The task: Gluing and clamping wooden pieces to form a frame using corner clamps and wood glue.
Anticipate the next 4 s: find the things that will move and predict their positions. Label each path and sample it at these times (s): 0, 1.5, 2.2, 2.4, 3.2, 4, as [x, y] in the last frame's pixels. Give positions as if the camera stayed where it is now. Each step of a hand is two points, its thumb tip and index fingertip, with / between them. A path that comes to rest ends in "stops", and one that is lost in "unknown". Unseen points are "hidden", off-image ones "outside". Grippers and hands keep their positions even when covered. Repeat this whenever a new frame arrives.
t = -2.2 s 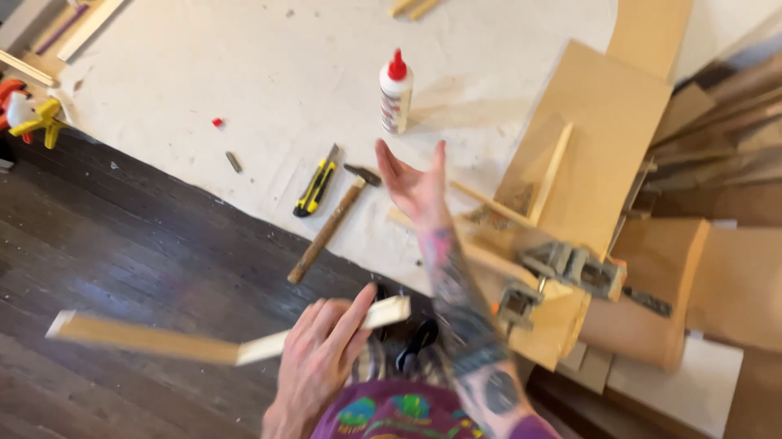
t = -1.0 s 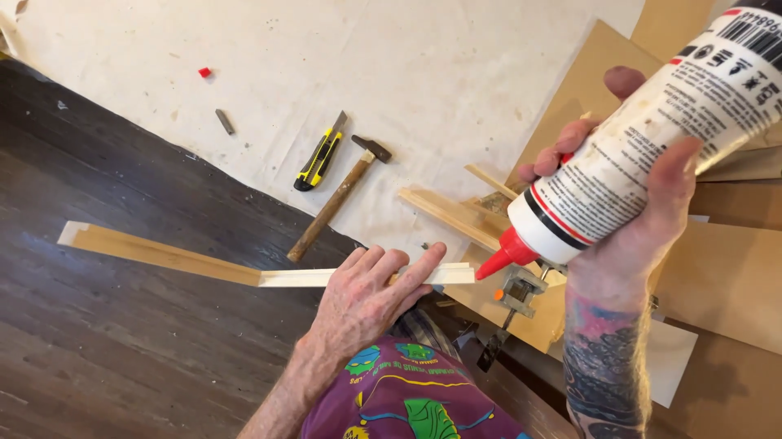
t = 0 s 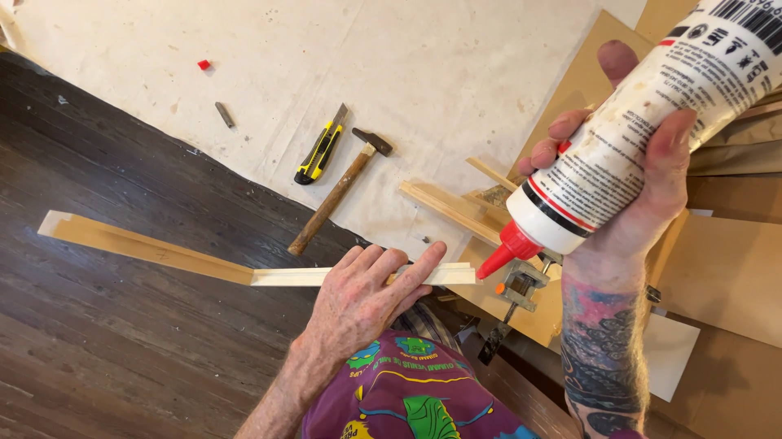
white glue bottle with red nozzle: [635, 140] [440, 52] [441, 60] stops
L-shaped wooden frame half: [253, 278] [203, 288] [326, 262] [353, 273] [360, 297] [358, 296]
left hand: [431, 279]/[438, 244] [365, 256]/[361, 218] [481, 294]/[489, 252] [502, 310]/[513, 269] [519, 330]/[532, 290] [519, 328]/[534, 289]
right hand: [684, 127]/[611, 56] [445, 83]/[426, 90] [563, 320]/[537, 284] [582, 361]/[560, 330] [660, 382]/[579, 318] [674, 388]/[576, 318]

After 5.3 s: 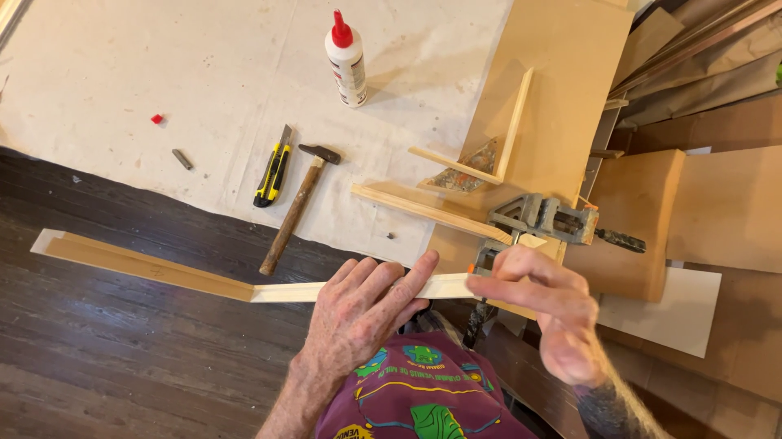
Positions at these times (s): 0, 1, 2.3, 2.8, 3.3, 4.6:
L-shaped wooden frame half: [253, 294] [251, 296] [476, 175] [514, 157] [668, 159] [552, 148]
L-shaped wooden frame half: [499, 179] [499, 179] [499, 179] [499, 179] [502, 179] [397, 300]
left hand: [429, 297]/[432, 255] [434, 297]/[436, 257] [492, 369]/[479, 337] [451, 338]/[438, 302] [472, 164]/[493, 144] [380, 306]/[392, 291]
right hand: [569, 335]/[476, 288] [566, 350]/[484, 279] [571, 183]/[542, 135] [584, 192]/[596, 121] [669, 232]/[733, 172] [542, 189]/[582, 161]

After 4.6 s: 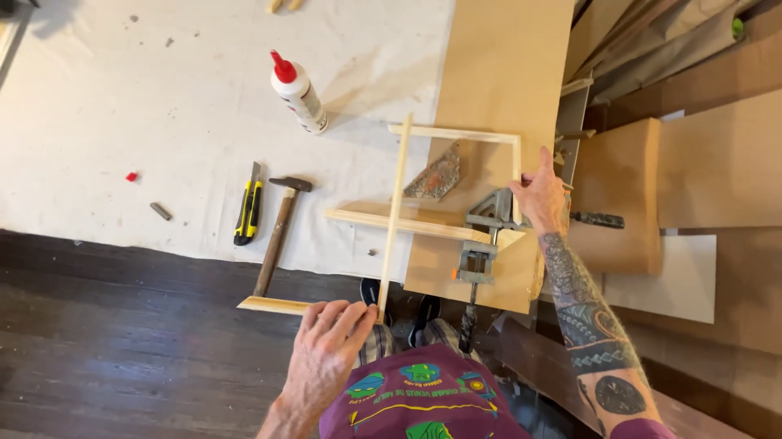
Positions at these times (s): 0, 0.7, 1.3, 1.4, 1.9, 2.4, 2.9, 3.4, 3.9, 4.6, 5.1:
white glue bottle with red nozzle: [299, 96] [299, 96] [299, 96] [299, 96] [299, 96] [309, 118] [344, 131] [339, 135] [349, 131] [360, 119] [312, 85]
L-shaped wooden frame half: [380, 315] [380, 307] [252, 216] [240, 222] [197, 332] [184, 365] [250, 330] [250, 332] [250, 331] [247, 330] [206, 363]
left hand: [362, 324]/[371, 308] [363, 313]/[371, 307] [292, 288]/[298, 268] [313, 296]/[322, 267] [289, 295]/[278, 263] [261, 291]/[248, 288] [339, 273]/[323, 271] [345, 280]/[325, 272] [347, 281]/[327, 273] [342, 278]/[324, 271] [277, 292]/[270, 289]
right hand: [512, 181]/[545, 147] [462, 199]/[494, 150] [323, 292]/[343, 215] [321, 286]/[333, 215] [332, 142]/[302, 160] [315, 89]/[306, 87] [328, 128]/[357, 68] [321, 126]/[353, 66] [330, 122]/[361, 62] [328, 123]/[370, 52] [318, 109]/[275, 64]

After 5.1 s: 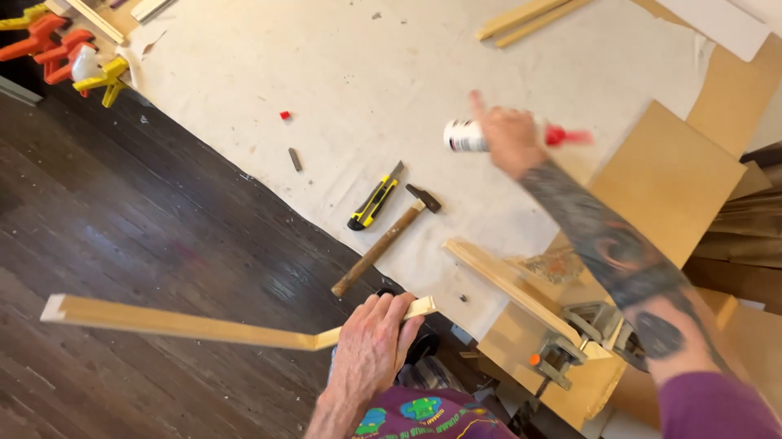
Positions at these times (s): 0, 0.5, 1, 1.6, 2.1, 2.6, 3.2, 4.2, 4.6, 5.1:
white glue bottle with red nozzle: [507, 134] [459, 124] stops
L-shaped wooden frame half: [314, 343] [307, 333] [414, 345] [446, 379] [443, 387] [441, 390] [440, 398] [454, 406] [474, 413] [491, 424]
left hand: [422, 318]/[412, 309] [403, 312]/[403, 303] [516, 355]/[512, 346] [557, 400]/[551, 386] [560, 406]/[553, 393] [563, 404]/[557, 385] [567, 407]/[562, 383] [575, 414]/[572, 392] [593, 432]/[587, 414] outside/[595, 421]
right hand: [489, 151]/[478, 96] [435, 150]/[408, 130] [607, 396]/[566, 345] outside/[603, 400] outside/[609, 406] outside/[623, 424] outside/[615, 427] outside/[623, 431] outside/[635, 429] outside/[649, 438]

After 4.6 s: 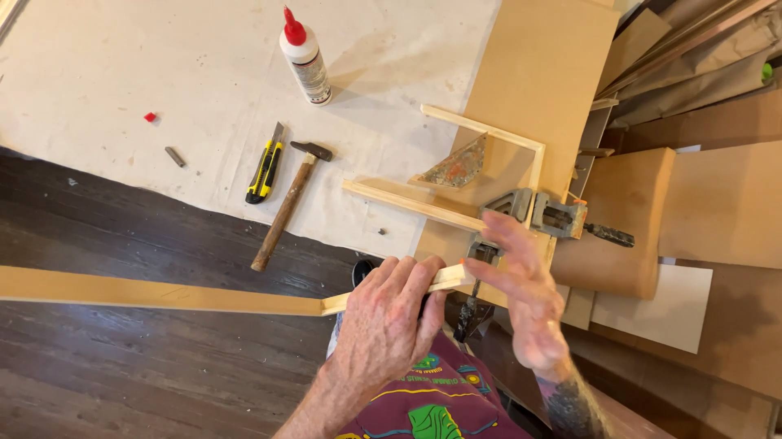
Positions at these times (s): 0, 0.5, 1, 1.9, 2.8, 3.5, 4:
L-shaped wooden frame half: [323, 307] [335, 310] [370, 304] [459, 302] [438, 221] [402, 177] [387, 180]
left hand: [441, 286]/[439, 274] [444, 290]/[446, 276] [466, 288]/[468, 272] [511, 333]/[512, 318] [506, 242]/[507, 240] [415, 96]/[417, 99] [395, 155]/[386, 143]
right hand: [549, 315]/[471, 267] [543, 340]/[473, 268] [593, 301]/[524, 250] [547, 305]/[517, 282] [569, 241]/[584, 222] [514, 206]/[523, 165] [485, 214]/[476, 180]

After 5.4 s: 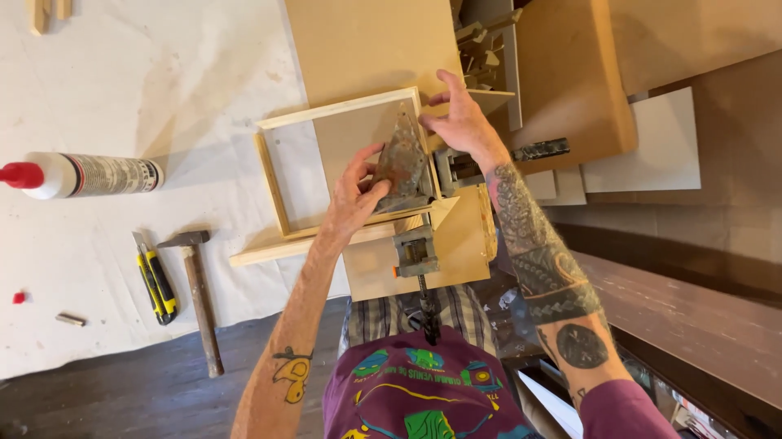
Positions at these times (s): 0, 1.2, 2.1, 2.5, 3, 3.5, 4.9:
paint-stained triangular metal plate: [401, 168] [413, 175] [406, 175] [393, 195] [391, 202] [404, 191] [404, 181]
straight wooden batten: [320, 244] [320, 244] [320, 244] [326, 244] [328, 248] [333, 245] [363, 237]
left hand: [385, 184]/[386, 149] [396, 192]/[397, 156] [401, 196]/[391, 161] [344, 250]/[350, 228] [339, 251]/[352, 233] [343, 249]/[354, 243] [395, 234]/[409, 226]
right hand: [421, 120]/[438, 72] [426, 137]/[449, 77] [415, 179]/[379, 117] [414, 214]/[369, 170] [415, 218]/[370, 181] [426, 186]/[399, 153] [445, 320]/[432, 320]

